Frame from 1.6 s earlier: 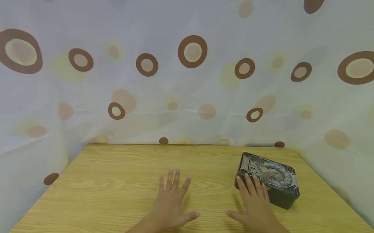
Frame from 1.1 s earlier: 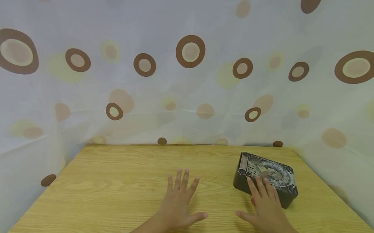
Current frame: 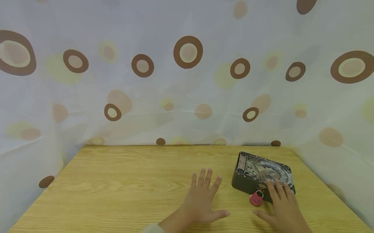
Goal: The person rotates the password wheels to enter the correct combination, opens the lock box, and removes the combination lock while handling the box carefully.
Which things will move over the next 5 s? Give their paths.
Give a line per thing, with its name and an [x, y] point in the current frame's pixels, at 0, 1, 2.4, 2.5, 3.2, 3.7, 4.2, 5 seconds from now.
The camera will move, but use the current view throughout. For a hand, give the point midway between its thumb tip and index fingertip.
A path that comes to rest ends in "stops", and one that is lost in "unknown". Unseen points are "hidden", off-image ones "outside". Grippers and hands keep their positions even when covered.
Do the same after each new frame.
black decorated tin lock box: [264, 175] [264, 175] [265, 174] [265, 174] [264, 174] [259, 174] [254, 173] [249, 173]

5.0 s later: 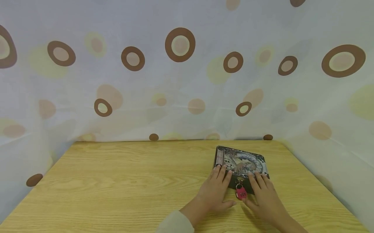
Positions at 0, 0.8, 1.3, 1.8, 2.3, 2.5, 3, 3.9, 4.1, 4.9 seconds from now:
black decorated tin lock box: [241, 167] [235, 166] [230, 166] [223, 165] [217, 165] [216, 165] [209, 164] [201, 163] [198, 163] [190, 163]
pink combination padlock: [241, 193] [236, 192] [232, 191] [225, 191] [219, 190] [218, 190] [212, 189] [204, 188] [202, 188] [194, 189]
right hand: [248, 184] [242, 182] [238, 181] [230, 180] [225, 180] [223, 180] [217, 180] [209, 179] [207, 179] [200, 180]

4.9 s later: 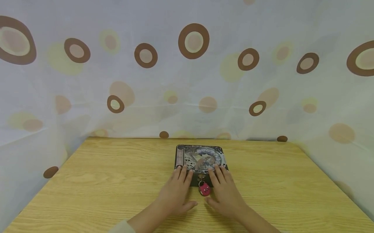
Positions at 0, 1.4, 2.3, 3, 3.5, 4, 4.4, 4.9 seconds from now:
left hand: [199, 184] [197, 186] [201, 192] [205, 189] [201, 185] stops
right hand: [210, 180] [208, 180] [208, 187] [207, 187] stops

